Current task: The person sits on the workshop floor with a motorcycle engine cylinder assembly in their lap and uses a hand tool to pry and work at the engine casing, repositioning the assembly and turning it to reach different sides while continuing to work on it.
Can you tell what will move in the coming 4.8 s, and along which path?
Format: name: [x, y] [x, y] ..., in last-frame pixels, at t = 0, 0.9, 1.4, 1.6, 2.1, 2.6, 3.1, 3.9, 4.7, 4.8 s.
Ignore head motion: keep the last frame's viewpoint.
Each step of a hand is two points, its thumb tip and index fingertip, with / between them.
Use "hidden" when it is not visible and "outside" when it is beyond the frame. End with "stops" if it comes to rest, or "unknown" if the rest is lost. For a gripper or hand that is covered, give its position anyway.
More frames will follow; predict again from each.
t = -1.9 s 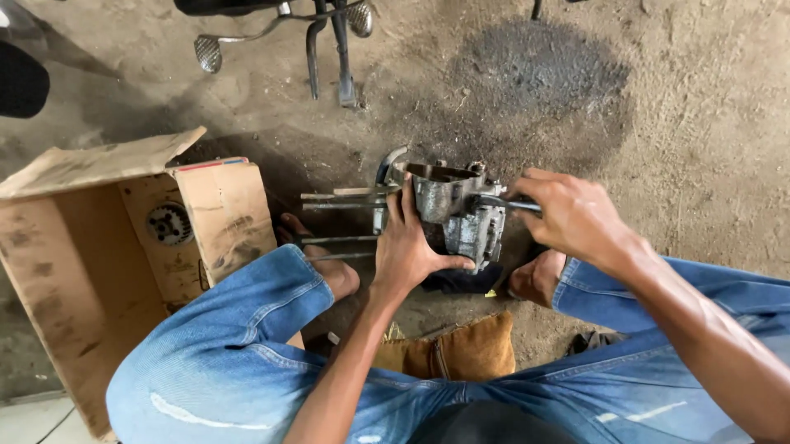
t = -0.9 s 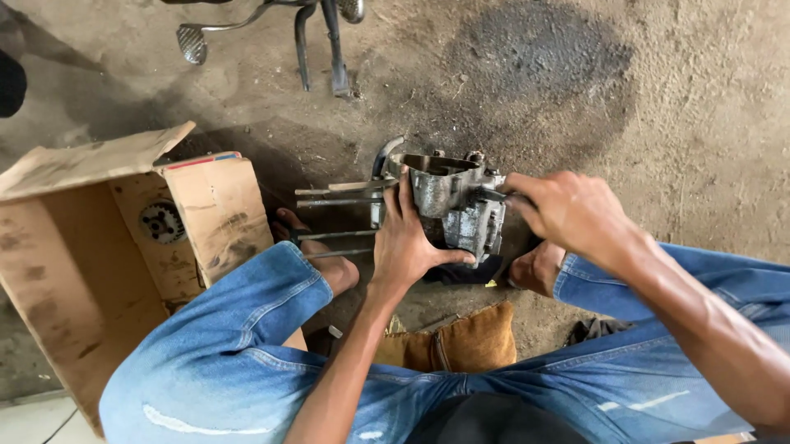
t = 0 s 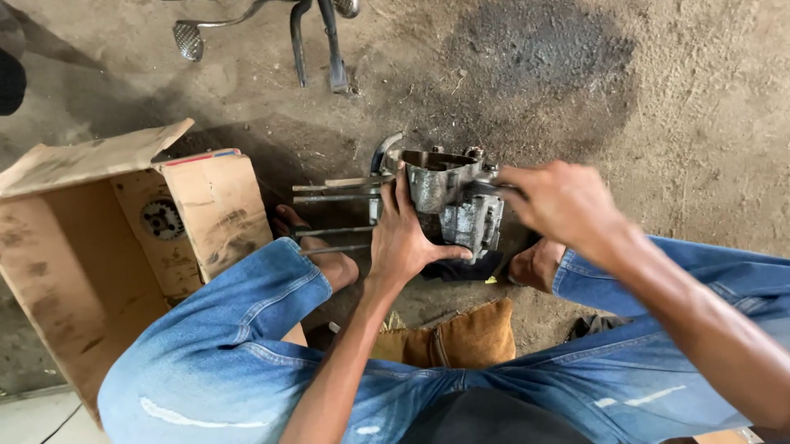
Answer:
dark slim metal hand tool: [502, 191] [498, 188] [499, 189] [496, 187] [489, 190] [518, 178] [517, 193] [515, 195] [491, 195] [502, 199]
right hand: [503, 193]/[501, 179] [497, 196]/[498, 179] [500, 196]/[500, 178] [491, 194]/[493, 175] [487, 196]/[486, 175] [518, 184]/[522, 165] [519, 202]/[509, 182] [541, 205]/[522, 180] [498, 207]/[494, 190] [507, 209]/[501, 190]

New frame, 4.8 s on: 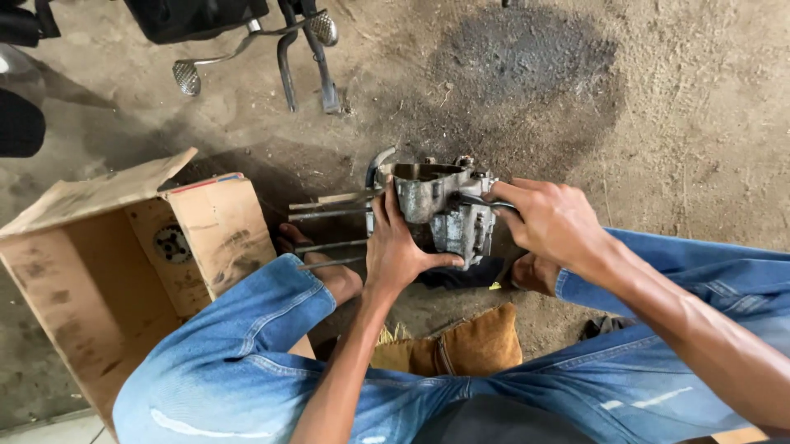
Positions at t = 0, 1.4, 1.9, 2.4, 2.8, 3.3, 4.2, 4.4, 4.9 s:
dark slim metal hand tool: [495, 203] [494, 196] [515, 189] [492, 201] [485, 195] [498, 198] [495, 198] [529, 197] [494, 202]
right hand: [500, 213]/[494, 194] [495, 203]/[493, 185] [515, 199]/[515, 181] [509, 207]/[490, 191] [508, 203]/[488, 185] [509, 204]/[495, 184] [505, 203]/[502, 195] [534, 206]/[537, 194] [496, 209]/[491, 186]

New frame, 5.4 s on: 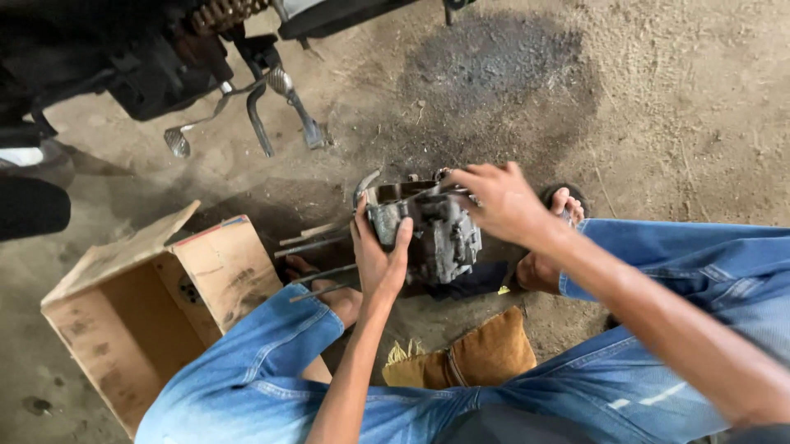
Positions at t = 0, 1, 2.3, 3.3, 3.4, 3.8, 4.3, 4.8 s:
dark slim metal hand tool: [447, 190] [442, 191] [435, 247] [432, 229] [433, 251] [433, 231] [434, 249] [435, 245]
left hand: [411, 222]/[364, 193] [407, 224]/[359, 196] [377, 220]/[380, 207] [373, 214]/[374, 200] stops
right hand: [457, 202]/[450, 184] [445, 201]/[444, 190] [433, 255]/[434, 234] [429, 237]/[429, 214] [433, 259]/[433, 244] [432, 237]/[432, 220] [433, 254]/[435, 237] [435, 250]/[436, 231]

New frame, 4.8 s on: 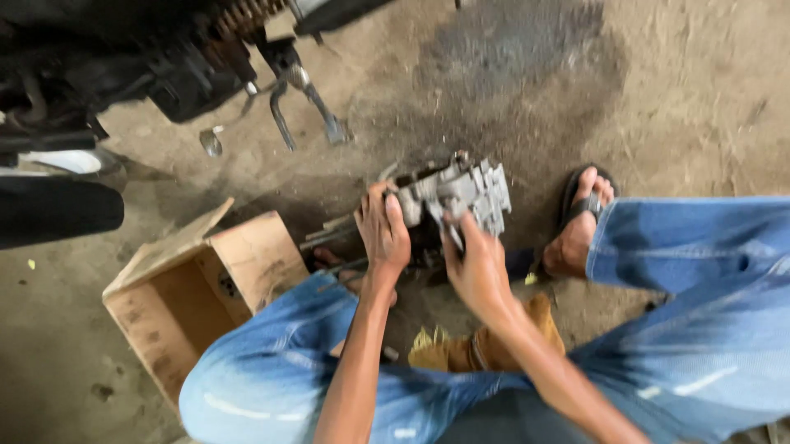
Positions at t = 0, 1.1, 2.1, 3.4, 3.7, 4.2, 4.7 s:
dark slim metal hand tool: [449, 229] [449, 213] [460, 204] [464, 196] [459, 204] stops
right hand: [449, 234]/[450, 215] [443, 217]/[441, 198] [456, 202]/[462, 188] [459, 199]/[462, 184] [450, 208]/[456, 194] stops

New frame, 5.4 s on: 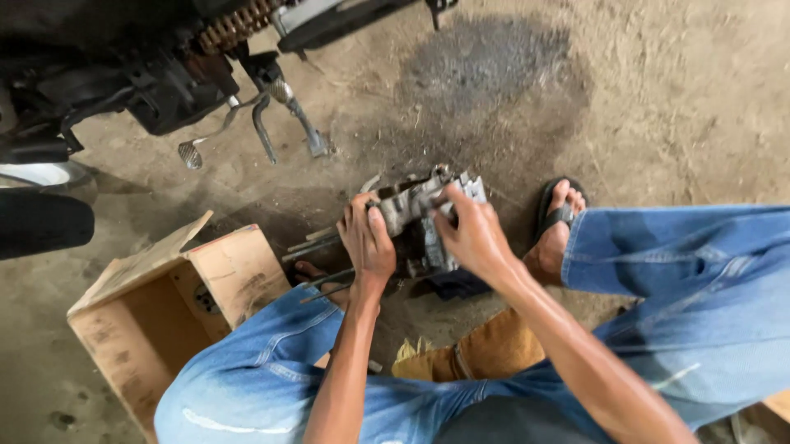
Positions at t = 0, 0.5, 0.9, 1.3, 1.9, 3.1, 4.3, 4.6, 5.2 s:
dark slim metal hand tool: [444, 212] [447, 206] [443, 212] [442, 209] [443, 215] [447, 223] [444, 232] [438, 220] [437, 213]
right hand: [437, 213]/[441, 201] [442, 208]/[447, 193] [438, 214]/[442, 194] [438, 211]/[447, 198] [443, 218]/[441, 200] [440, 224]/[451, 219] [439, 234]/[445, 216] [438, 228]/[443, 213] [434, 208]/[440, 199]

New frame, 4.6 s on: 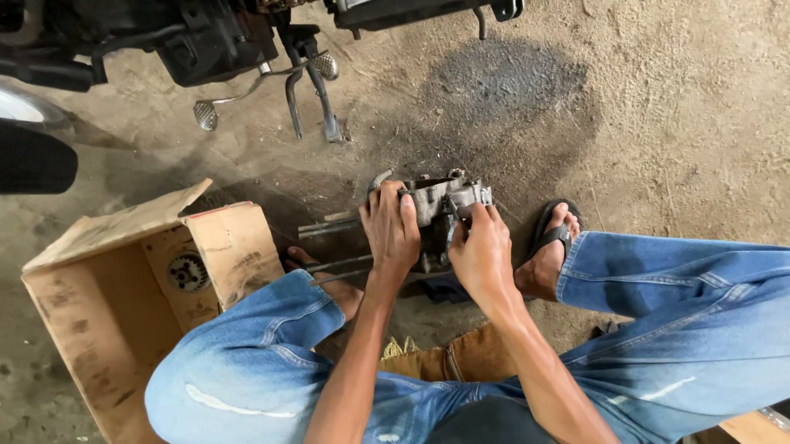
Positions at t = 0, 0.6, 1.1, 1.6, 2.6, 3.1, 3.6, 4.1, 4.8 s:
dark slim metal hand tool: [462, 220] [462, 213] [463, 217] [460, 228] [470, 205] [496, 188] [480, 182] [480, 173] [480, 182]
right hand: [461, 227]/[468, 213] [461, 207]/[467, 199] [460, 219]/[469, 211] [460, 231]/[468, 222] [466, 207]/[475, 195] [494, 200]/[491, 179] [484, 189]/[481, 180] [483, 187]/[467, 175] [476, 184]/[468, 180]

